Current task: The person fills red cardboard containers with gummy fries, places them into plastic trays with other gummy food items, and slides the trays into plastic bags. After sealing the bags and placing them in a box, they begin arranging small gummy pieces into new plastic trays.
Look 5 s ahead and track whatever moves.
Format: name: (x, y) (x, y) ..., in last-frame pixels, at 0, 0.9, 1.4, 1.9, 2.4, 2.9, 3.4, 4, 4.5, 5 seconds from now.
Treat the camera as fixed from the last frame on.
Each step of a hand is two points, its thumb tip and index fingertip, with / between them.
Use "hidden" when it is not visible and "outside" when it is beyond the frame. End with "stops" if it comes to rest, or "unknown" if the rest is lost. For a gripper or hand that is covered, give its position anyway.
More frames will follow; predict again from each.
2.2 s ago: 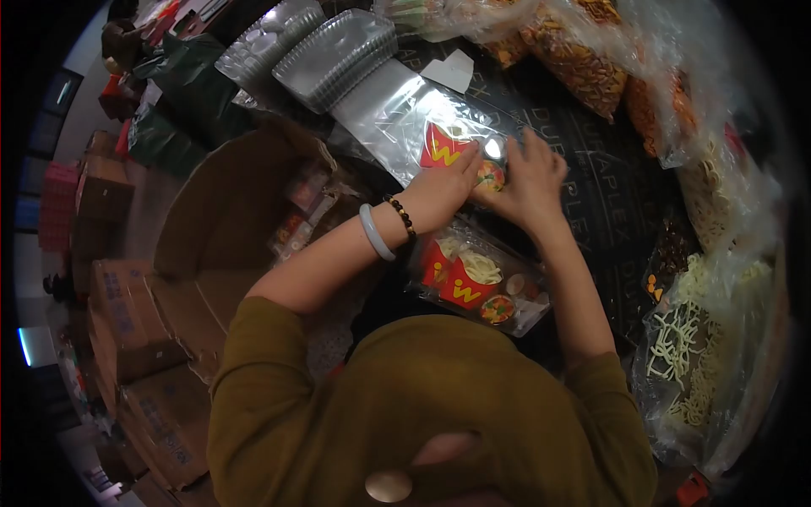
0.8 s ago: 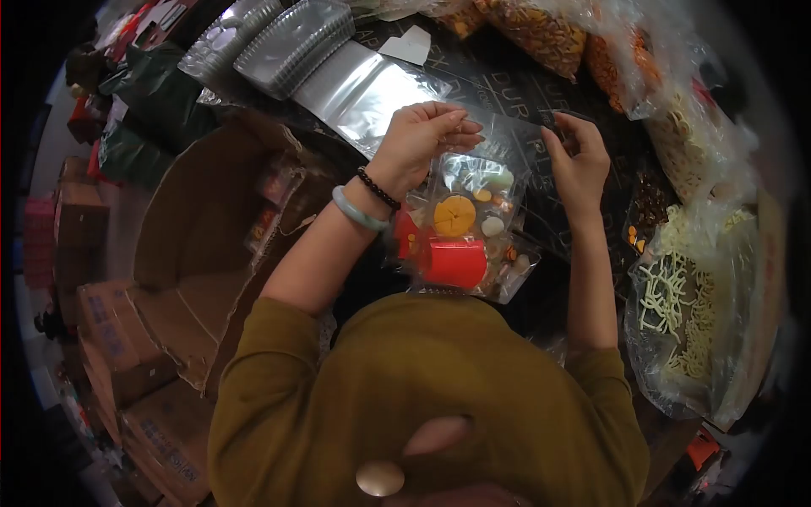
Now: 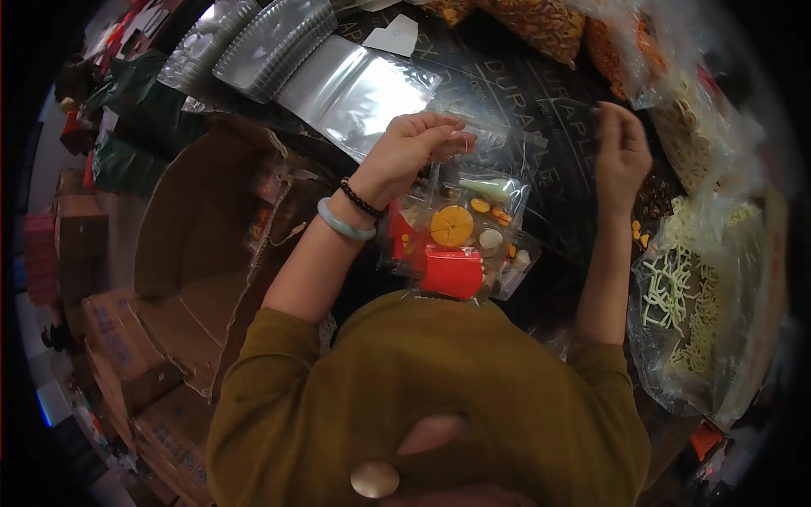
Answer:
bagged gummy meal tray: (463, 231) (478, 229) (479, 249) (467, 269) (423, 262) (268, 178) (190, 226) (253, 224) (230, 215) hidden
bagged gummy meal tray: (509, 260) (509, 260) (509, 260) (509, 260) (434, 232) (309, 186) (226, 228) hidden hidden hidden
left hand: (446, 127)/(461, 125) (441, 154)/(460, 139) (473, 203)/(469, 175) (464, 304)/(477, 286) (400, 262)/(345, 203) (200, 279)/(175, 186) (195, 242)/(203, 235) (257, 241)/(258, 246) (240, 228)/(222, 224) (195, 49)/(184, 43)
right hand: (607, 113)/(599, 108) (539, 173)/(536, 153) (556, 242)/(554, 235) (582, 353)/(597, 343) (482, 251)/(468, 233) (395, 151)/(388, 122) (276, 122)/(293, 94) (618, 190)/(614, 185) (628, 193)/(623, 180) (501, 162)/(503, 143)

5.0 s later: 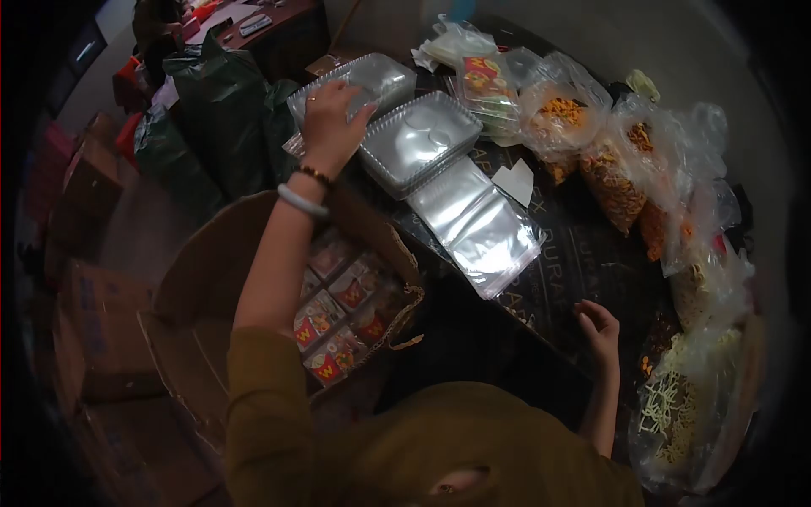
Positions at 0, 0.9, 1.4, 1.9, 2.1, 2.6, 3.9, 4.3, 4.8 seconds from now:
stack of filled gummy trays: (488, 89) (488, 89) (488, 89) (484, 86) (486, 93) (523, 59) (631, 260) (630, 260) (627, 268)
white paper piece: (514, 181) (514, 181) (514, 181) (514, 181) (514, 181) (514, 181) (521, 172) (496, 132) (518, 139)
left hand: (367, 107)/(357, 90) (367, 103)/(360, 102) (367, 103)/(358, 105) (476, 61)/(471, 71) (475, 75)/(472, 82) (534, 19)/(512, 17) (544, 208)/(526, 188) (525, 165)/(516, 144) (612, 241)/(594, 230)
right hand: (580, 316)/(583, 301) (425, 154)/(421, 134) (411, 96)/(414, 83) (492, 78)/(489, 88) (502, 73)/(491, 84) (546, 38)/(531, 36) (625, 311)/(646, 250) (623, 310)/(644, 252) (625, 310)/(637, 258)

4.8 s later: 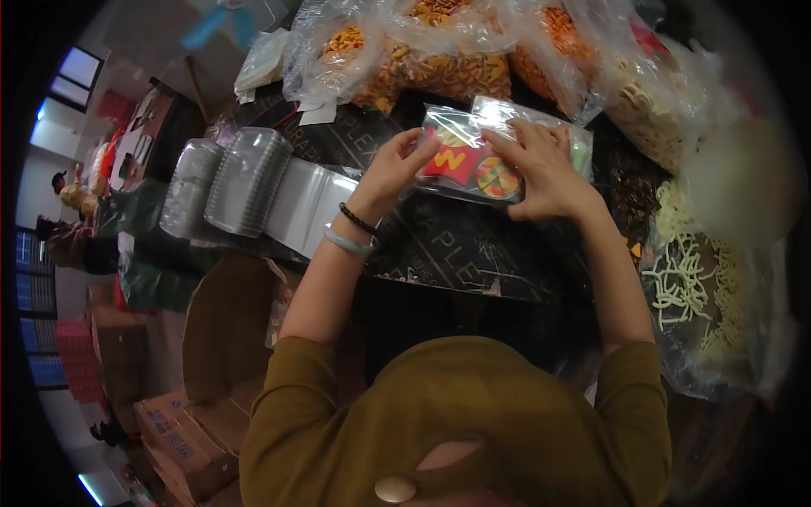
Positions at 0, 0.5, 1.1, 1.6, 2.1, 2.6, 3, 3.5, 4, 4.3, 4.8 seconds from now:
stack of filled gummy trays: (479, 158) (535, 143) (256, 112) (276, 97) stops
clear plastic tray: hidden hidden hidden hidden hidden hidden hidden (183, 180) (171, 196) (301, 206) (427, 144)
clear plastic tray: hidden hidden hidden hidden hidden hidden hidden (181, 178) (156, 174) (294, 197) (419, 148)
clear plastic tray: hidden hidden hidden hidden hidden hidden hidden (178, 180) (160, 186) (282, 204) (411, 148)
left hand: (435, 141)/(428, 138) (505, 135)/(505, 134) (182, 125)/(200, 114) (203, 182)/(193, 177) (196, 176)/(194, 181) (197, 177)/(191, 183) (195, 180)/(193, 187) (193, 186)/(191, 188) (120, 206)/(128, 202) (244, 204)/(241, 195) (417, 186)/(403, 153)
right hand: (518, 208)/(489, 136) (576, 143)/(571, 138) (332, 107)/(317, 108) (284, 111)/(311, 92) (291, 97)/(316, 105) (330, 115)/(336, 112) (224, 186)/(225, 174) (204, 185)/(198, 186) (197, 154)/(199, 164) (310, 170)/(303, 175) (440, 183)/(419, 185)

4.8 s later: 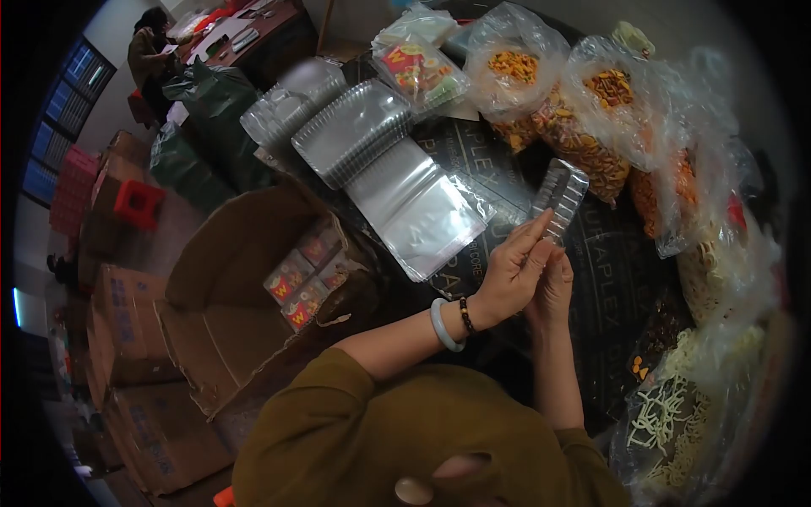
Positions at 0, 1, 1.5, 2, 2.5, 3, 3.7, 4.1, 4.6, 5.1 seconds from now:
clear plastic tray: (555, 209) (611, 257) stops
clear plastic tray: (551, 209) (512, 213) (499, 224) (503, 266) (462, 232) (510, 184) stops
clear plastic tray: (554, 209) (513, 213) (503, 227) (507, 276) (482, 296) (527, 306) (587, 272) (589, 272) (589, 273) (589, 266)
left hand: (546, 245)/(547, 210) (504, 220)/(510, 194) (491, 232)/(495, 197) (501, 261)/(523, 262) (445, 187)/(457, 188) (523, 163)/(539, 156) (361, 110)/(350, 99) (306, 103)/(293, 107) (304, 99)/(294, 109) (295, 108)/(298, 94)
right hand: (557, 251)/(539, 242) (512, 245)/(509, 232) (497, 254)/(495, 234) (517, 264)/(515, 251) (514, 271)/(521, 250) (552, 293)/(569, 274) (593, 260)/(597, 248) stops

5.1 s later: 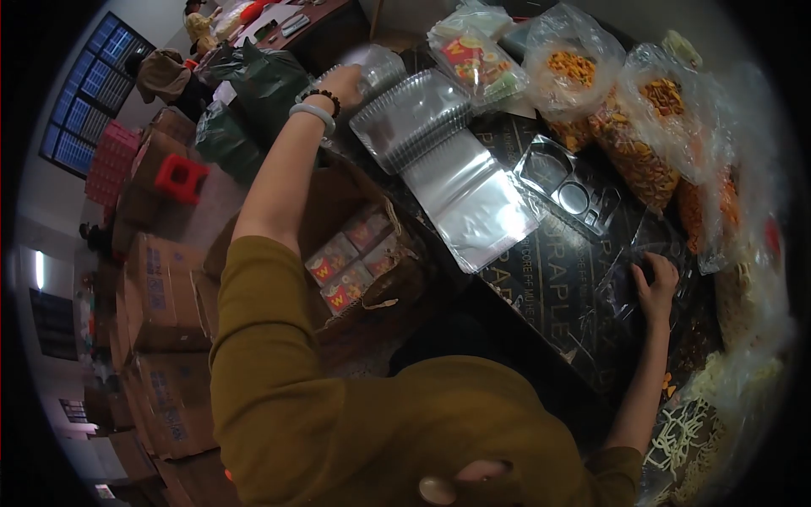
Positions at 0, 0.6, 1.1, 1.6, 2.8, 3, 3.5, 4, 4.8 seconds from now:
clear plastic tray: (663, 253) (685, 283) (707, 309) stops
clear plastic tray: (634, 275) (633, 299) (634, 314) (642, 315) (650, 321) (651, 322) (651, 318) (644, 334) (644, 334)
clear plastic tray: (359, 74) (497, 197) (573, 252) (568, 247) stops
small brown gummy piece: hidden hidden hidden (691, 370) (696, 358) (684, 359) (653, 361) stops
small brown gummy piece: hidden hidden hidden hidden hidden hidden (709, 363) (684, 282) (677, 295)
left hand: (354, 91)/(357, 77) (493, 234)/(497, 206) (573, 284)/(580, 263) (627, 348)/(644, 343) (636, 365)/(657, 348) (637, 369)/(658, 350) (651, 305)/(661, 281) (647, 309)/(656, 288) (668, 293)/(677, 285)
right hand: (637, 268)/(648, 256) (636, 269)/(648, 259) (668, 280)/(678, 272) (683, 371)/(692, 362) (685, 360)/(692, 353) (700, 369)/(707, 361) (713, 364)/(713, 361) (684, 289)/(685, 282) (679, 302)/(681, 297)

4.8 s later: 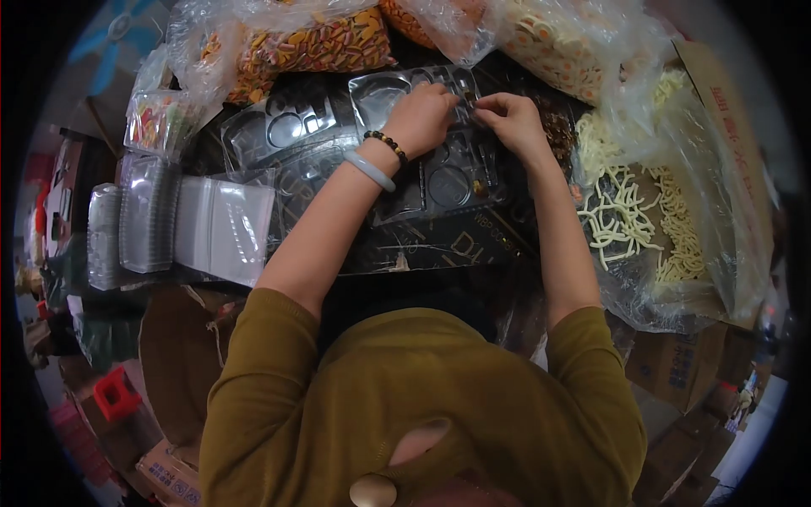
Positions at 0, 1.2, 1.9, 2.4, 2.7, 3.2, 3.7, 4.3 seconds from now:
clear plastic tray: (304, 181) (304, 181) (304, 181) (305, 193) (339, 197) (331, 205) (340, 201) (329, 172)
small brown gummy piece: hidden hidden (583, 143) (581, 130) (372, 177) (353, 180) hidden hidden
left hand: (451, 118)/(455, 102) (462, 131)/(462, 113) (442, 151)/(448, 117) (287, 251)/(289, 208) (310, 226)/(303, 206) (335, 230)/(332, 209) (339, 219)/(337, 191) (352, 216)/(351, 187)
right hand: (479, 112)/(479, 105) (477, 122)/(467, 113) (585, 147)/(584, 138) (583, 135)/(585, 128) (379, 183)/(374, 168) (346, 183)/(340, 164) (355, 194)/(349, 184) (373, 208)/(370, 186)

